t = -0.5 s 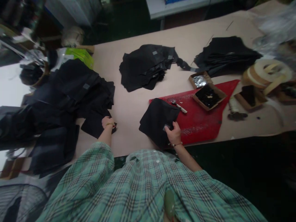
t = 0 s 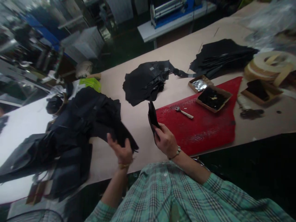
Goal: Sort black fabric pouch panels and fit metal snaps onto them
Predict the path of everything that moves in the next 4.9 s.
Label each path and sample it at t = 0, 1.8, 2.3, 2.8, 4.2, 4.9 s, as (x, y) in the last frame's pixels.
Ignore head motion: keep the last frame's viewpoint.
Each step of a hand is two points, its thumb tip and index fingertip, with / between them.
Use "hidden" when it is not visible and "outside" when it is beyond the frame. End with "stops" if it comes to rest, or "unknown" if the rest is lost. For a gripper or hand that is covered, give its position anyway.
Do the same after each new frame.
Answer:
stack of black fabric panels: (153, 118) (100, 155) (108, 149) stops
thick pile of black fabric panels: (145, 81) (145, 81) (145, 81) (145, 82) (159, 90) (155, 91)
small hammer with pale handle: (184, 113) (184, 113) (184, 113) (184, 113) (194, 111) (198, 112)
left hand: (124, 139)/(109, 134) (172, 182)/(173, 181) (120, 146)/(115, 143) (141, 83)/(137, 81) (165, 83)/(160, 77) (158, 82)/(154, 79)
right hand: (157, 134)/(150, 125) (107, 149)/(105, 143) (141, 103)/(140, 99) (155, 79)/(158, 74) (197, 113)/(192, 112) (202, 115)/(195, 113)

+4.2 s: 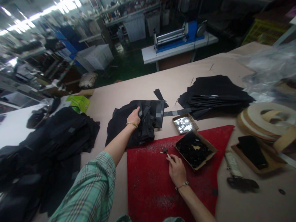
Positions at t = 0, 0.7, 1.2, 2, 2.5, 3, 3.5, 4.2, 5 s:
thick pile of black fabric panels: (133, 125) (130, 125) (108, 124) (133, 177) (136, 173) stops
small hammer with pale handle: (169, 157) (173, 159) (174, 161) (180, 168) stops
black fabric panel: hidden hidden hidden (132, 172) (131, 173) (108, 148) hidden hidden hidden
bunch of black fabric panels: hidden hidden hidden hidden hidden hidden (125, 165) (131, 156) (131, 157)
left hand: (142, 116)/(140, 108) (133, 116)/(132, 110) (106, 104)/(105, 102) (157, 185)/(150, 172) (158, 185)/(152, 174) (102, 166)/(107, 157) (147, 173)/(142, 166) (131, 167)/(131, 160) (141, 167)/(139, 163)
right hand: (171, 162)/(166, 158) (176, 167)/(169, 160) (178, 170)/(172, 163) (168, 188)/(164, 180) (156, 176)/(155, 170) (156, 180)/(156, 175) (146, 175)/(147, 165) (144, 168)/(144, 164) (147, 166)/(146, 161)

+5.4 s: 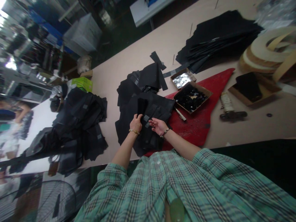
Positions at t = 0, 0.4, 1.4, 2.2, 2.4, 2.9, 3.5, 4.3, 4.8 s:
bunch of black fabric panels: (137, 111) (137, 110) (137, 111) (139, 112) (142, 116) stops
left hand: (140, 120)/(142, 115) (139, 119)/(138, 111) (136, 120)/(136, 115) (143, 125)/(146, 119) (155, 131)/(153, 125) (146, 126)/(149, 120) (155, 128)/(152, 124) (148, 126)/(149, 121) (155, 131)/(151, 124)
right hand: (152, 119)/(152, 119) (153, 121)/(152, 119) (156, 124)/(156, 126) (160, 131)/(160, 127) (160, 131)/(160, 127) (159, 131)/(159, 127) (156, 127)/(156, 126) (158, 131)/(157, 127) (156, 130)/(154, 127)

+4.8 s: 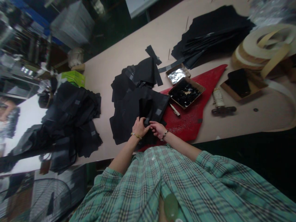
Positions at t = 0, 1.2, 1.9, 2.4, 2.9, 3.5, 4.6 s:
bunch of black fabric panels: (137, 111) (138, 110) (139, 109) (136, 109) (136, 110) (128, 101) (46, 138)
left hand: (150, 126)/(146, 119) (148, 124)/(146, 119) (156, 124)/(153, 120) (154, 121)/(150, 118) (156, 122)/(151, 118) (141, 110)/(144, 108) (70, 131)/(65, 128)
right hand: (150, 125)/(149, 123) (148, 121)/(146, 122) (158, 120)/(158, 118) (154, 118)/(154, 117) (157, 115)/(161, 111) (163, 110)/(164, 107) (163, 117)/(163, 116)

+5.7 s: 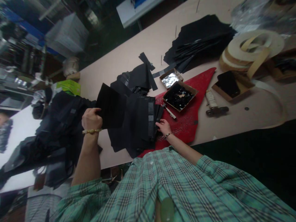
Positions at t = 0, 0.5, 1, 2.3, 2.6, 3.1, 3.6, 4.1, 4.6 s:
black fabric panel: (111, 107) (88, 149) (88, 149) hidden hidden hidden hidden hidden hidden
bunch of black fabric panels: hidden (133, 120) (133, 118) (88, 110) (86, 148) stops
bunch of black fabric panels: hidden hidden hidden hidden (133, 120) (131, 120) (135, 121) (126, 123) (128, 123)
left hand: (97, 114)/(102, 110) (154, 123)/(151, 119) (148, 124)/(149, 117) (97, 121)/(102, 116) (147, 130)/(147, 128) (144, 129)/(144, 128) (141, 132)/(145, 127) (124, 129)/(122, 124) (141, 131)/(141, 128)
right hand: (155, 122)/(158, 121) (156, 121)/(157, 119) (155, 122)/(156, 119) (153, 120)/(155, 116) (154, 125)/(156, 120) (152, 127)/(152, 123) (156, 130)/(156, 125) (150, 134)/(148, 131) (151, 127)/(151, 124)

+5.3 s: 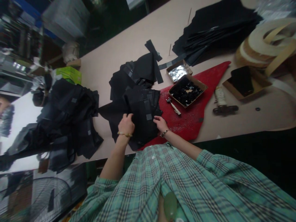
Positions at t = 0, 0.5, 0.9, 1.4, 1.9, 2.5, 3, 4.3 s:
bunch of black fabric panels: (117, 113) (130, 112) (135, 115) (137, 116) (99, 114) hidden hidden hidden
left hand: (130, 120)/(133, 115) (137, 121)/(136, 113) (151, 130)/(148, 125) (151, 129)/(149, 126) (98, 119)/(100, 112) (143, 128)/(141, 123) (138, 129)/(142, 120) (132, 123)/(134, 120)
right hand: (153, 120)/(153, 117) (152, 119)/(149, 118) (157, 120)/(156, 120) (157, 120)/(154, 119) (155, 121)/(153, 121) (150, 122)/(148, 122) (153, 126)/(152, 123) (140, 121)/(140, 124)

